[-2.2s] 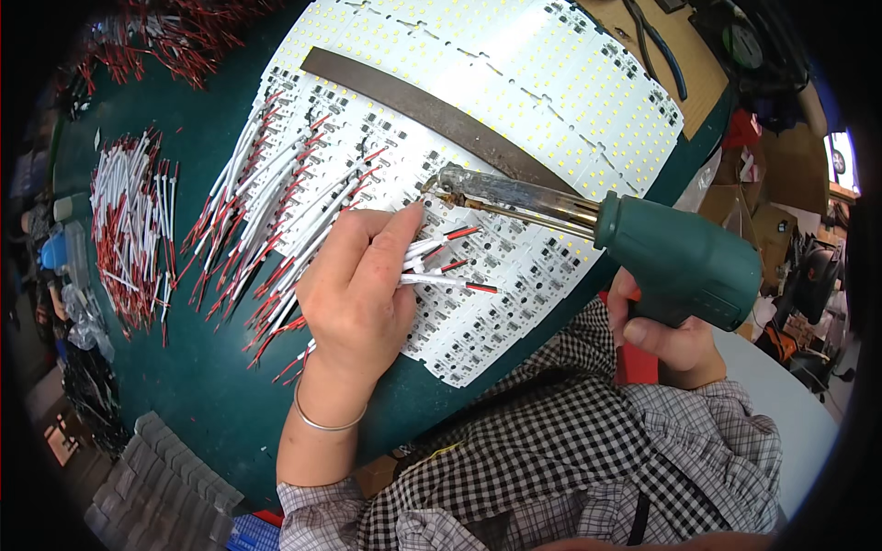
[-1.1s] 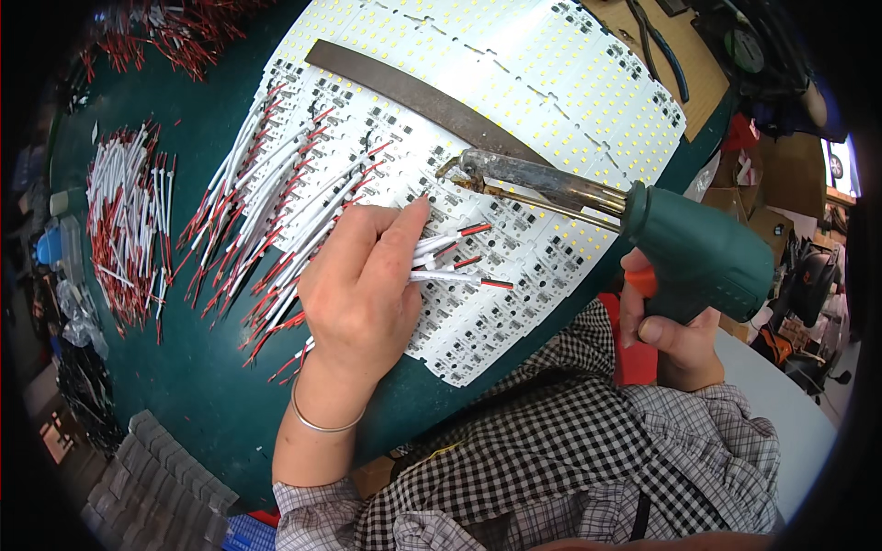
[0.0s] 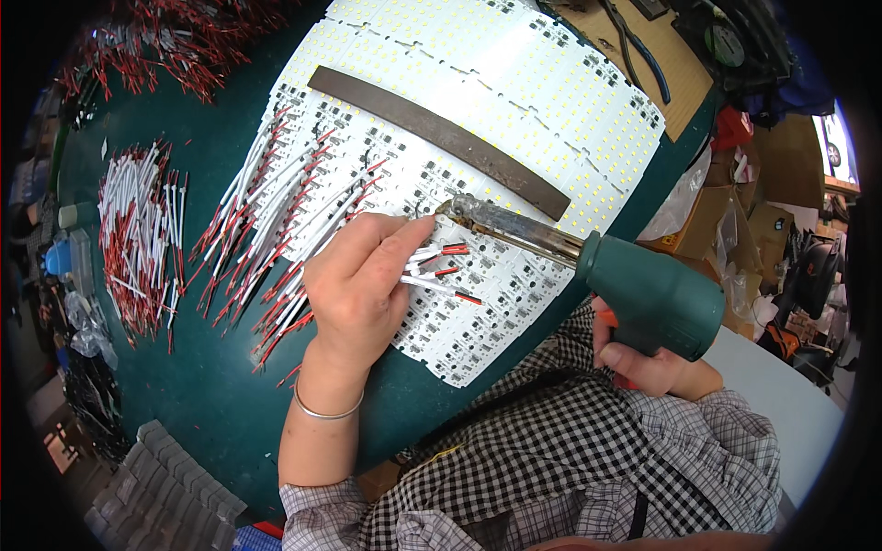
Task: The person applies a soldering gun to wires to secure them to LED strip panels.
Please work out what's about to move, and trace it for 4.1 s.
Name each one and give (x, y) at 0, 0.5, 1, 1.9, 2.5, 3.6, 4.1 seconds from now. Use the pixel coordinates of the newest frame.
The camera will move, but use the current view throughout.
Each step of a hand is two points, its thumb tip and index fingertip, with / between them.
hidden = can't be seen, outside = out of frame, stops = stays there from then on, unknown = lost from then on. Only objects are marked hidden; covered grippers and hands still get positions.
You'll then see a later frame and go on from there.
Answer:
green soldering gun: (623, 278) (669, 243) (683, 228) (676, 238) (643, 241) (654, 218) (665, 245)
small bunch of white-sleeved red and black wires: (418, 269) (422, 271) (241, 295) (415, 249) (421, 253) (420, 255) (408, 254)
left hand: (391, 257)/(422, 220) (395, 256)/(424, 223) (267, 276)/(270, 257) (375, 261)/(417, 205) (382, 259)/(413, 201) (389, 258)/(418, 199) (382, 254)/(423, 201)
right hand: (598, 358)/(595, 314) (641, 342)/(635, 261) (654, 325)/(653, 236) (653, 331)/(653, 247) (628, 339)/(615, 268) (631, 316)/(619, 247) (640, 340)/(628, 264)

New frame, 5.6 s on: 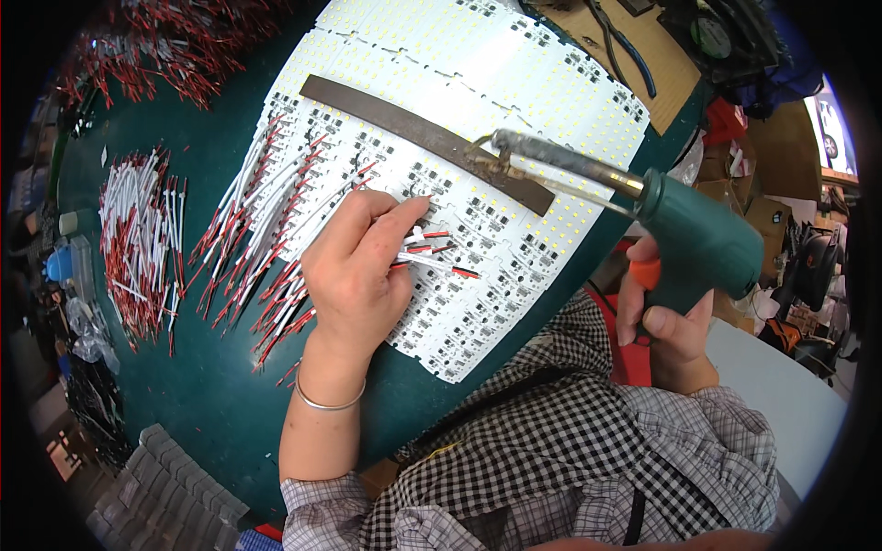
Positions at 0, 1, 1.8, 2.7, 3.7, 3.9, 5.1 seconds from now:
green soldering gun: (671, 225) (707, 136) (610, 312) (570, 334) (595, 331) (587, 340) (610, 332)
small bunch of white-sleeved red and black wires: (413, 249) (351, 361) (384, 379) (388, 377) (384, 378) (382, 377) (396, 378)
left hand: (384, 244)/(417, 204) (329, 344)/(350, 319) (359, 362)/(376, 343) (365, 360)/(382, 340) (365, 358)/(386, 338) (369, 358)/(392, 344) (377, 364)/(394, 348)
right hand: (651, 316)/(640, 234) (678, 208)/(683, 174) (594, 390)/(584, 311) (560, 402)/(556, 370) (587, 405)/(565, 353) (578, 416)/(566, 356) (586, 411)/(572, 352)

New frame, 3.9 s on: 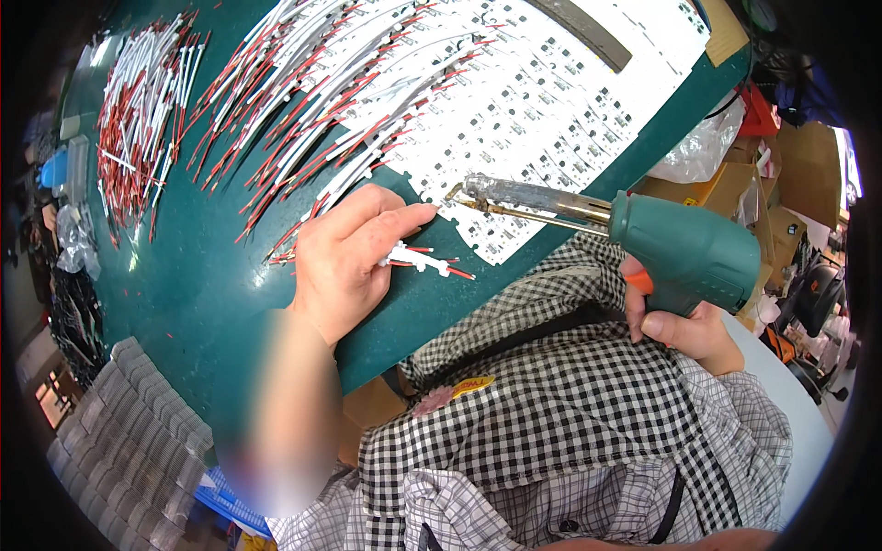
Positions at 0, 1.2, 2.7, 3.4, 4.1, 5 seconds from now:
green soldering gun: (655, 238) (682, 229) (627, 257) (786, 132) hidden (691, 218)
small bunch of white-sleeved red and black wires: (401, 256) (419, 259) (418, 254) (416, 253) (230, 239) (431, 235)
left hand: (387, 233)/(423, 209) (397, 240)/(426, 213) (392, 237)/(424, 212) (384, 248)/(419, 213) (231, 205)/(246, 188) (390, 230)/(424, 186)
right hand: (642, 329)/(624, 260) (649, 326)/(635, 251) (617, 333)/(606, 285) (771, 214)/(739, 127) unknown

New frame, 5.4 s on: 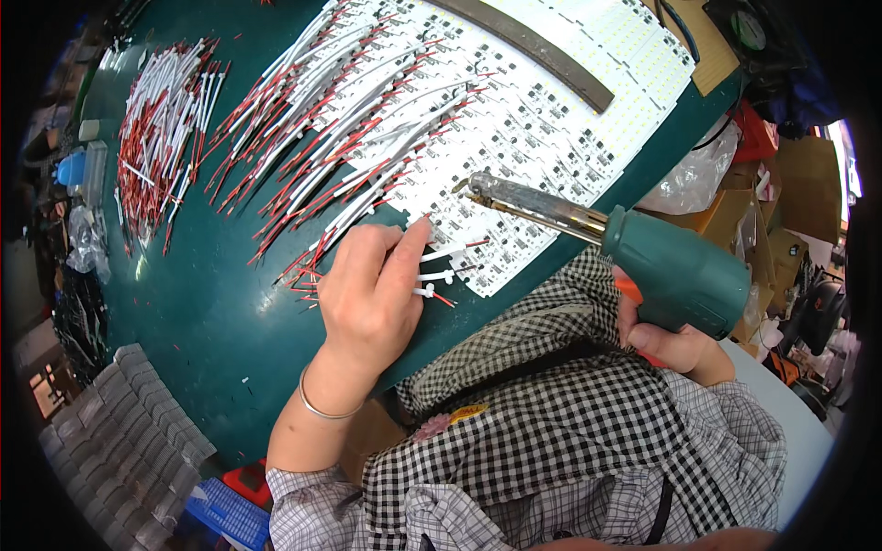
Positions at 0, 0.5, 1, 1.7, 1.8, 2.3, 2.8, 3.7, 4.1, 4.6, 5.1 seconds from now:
green soldering gun: (645, 256) (621, 258) (610, 255) (614, 253) (609, 255) (638, 243) (633, 276) (666, 264) (751, 231) (711, 235) (665, 247)
small bunch of white-sleeved red and black wires: (427, 274) (429, 275) (429, 275) (429, 275) (429, 276) (427, 275) (424, 273) (431, 278) (437, 271) (424, 253) (427, 252)
left hand: (398, 263)/(421, 226) (402, 264)/(423, 227) (406, 262)/(423, 225) (409, 261)/(425, 224) (409, 261)/(424, 224) (401, 259)/(427, 225) (400, 255)/(432, 231) (409, 256)/(434, 232) (408, 262)/(433, 232) (382, 244)/(425, 206) (397, 241)/(428, 215)
right hand: (623, 340)/(613, 266) (611, 338)/(597, 279) (600, 329)/(592, 293) (606, 327)/(591, 279) (605, 327)/(590, 284) (625, 323)/(611, 259) (621, 352)/(611, 301) (627, 349)/(623, 294) (708, 316)/(717, 229) (683, 327)/(692, 235) (643, 340)/(638, 260)

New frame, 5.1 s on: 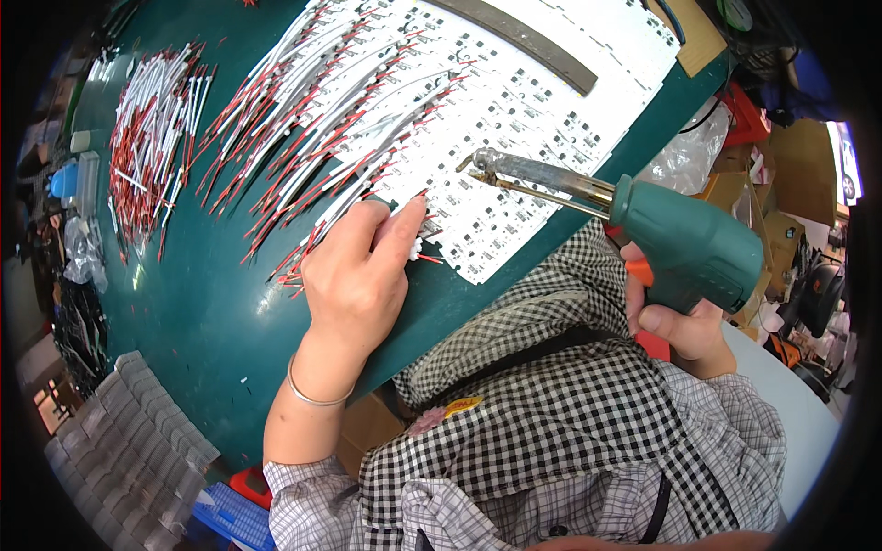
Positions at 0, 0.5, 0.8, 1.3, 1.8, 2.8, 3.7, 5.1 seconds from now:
green soldering gun: (657, 229) (633, 228) (615, 223) (650, 207) (645, 237) (618, 263) (665, 216) (632, 216)
small bunch of white-sleeved red and black wires: (416, 242) (406, 248) (411, 248) (413, 250) (395, 235) (409, 247) (360, 248) (427, 219)
left hand: (386, 233)/(415, 205) (380, 239)/(419, 200) (385, 239)/(421, 197) (386, 240)/(419, 200) (379, 232)/(425, 205) (384, 236)/(425, 209) (366, 215)/(369, 179) (394, 211)/(432, 184)
right hand: (640, 324)/(630, 243) (619, 320)/(607, 251) (611, 307)/(594, 242) (633, 304)/(624, 229) (630, 324)/(615, 264) (597, 344)/(588, 286) (650, 314)/(638, 229) (624, 304)/(610, 235)

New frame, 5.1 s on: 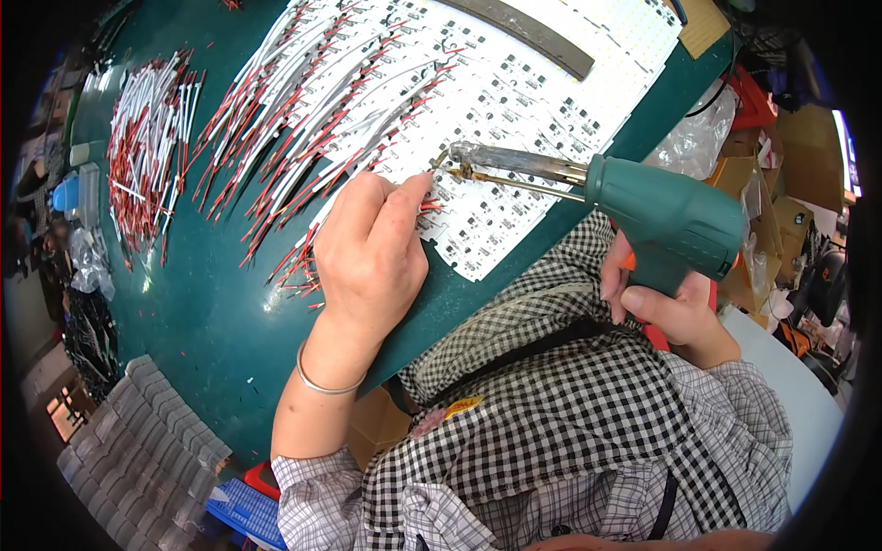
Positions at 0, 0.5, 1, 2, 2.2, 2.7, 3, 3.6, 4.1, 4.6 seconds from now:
green soldering gun: (635, 207) (625, 209) (645, 203) (632, 237) (626, 246) (679, 204) (689, 189) (667, 201) (656, 206) (643, 207)
small bunch of white-sleeved red and black wires: (422, 215) (422, 213) (423, 210) (423, 219) (429, 221) (437, 229) (409, 213) (422, 202) (436, 193) (437, 188)
left hand: (389, 208)/(424, 179) (396, 210)/(422, 183) (397, 209)/(422, 182) (397, 205)/(432, 186) (406, 210)/(432, 189) (396, 219)/(433, 195) (378, 231)/(399, 163) (400, 186)/(423, 162) (411, 185)/(431, 168) (417, 188)/(430, 166)
right hand: (627, 300)/(612, 227) (614, 294)/(600, 235) (626, 295)/(619, 237) (616, 312)/(609, 275) (614, 319)/(602, 282) (659, 307)/(652, 219) (670, 297)/(662, 211) (652, 301)/(634, 224) (639, 300)/(625, 230) (628, 294)/(618, 241)

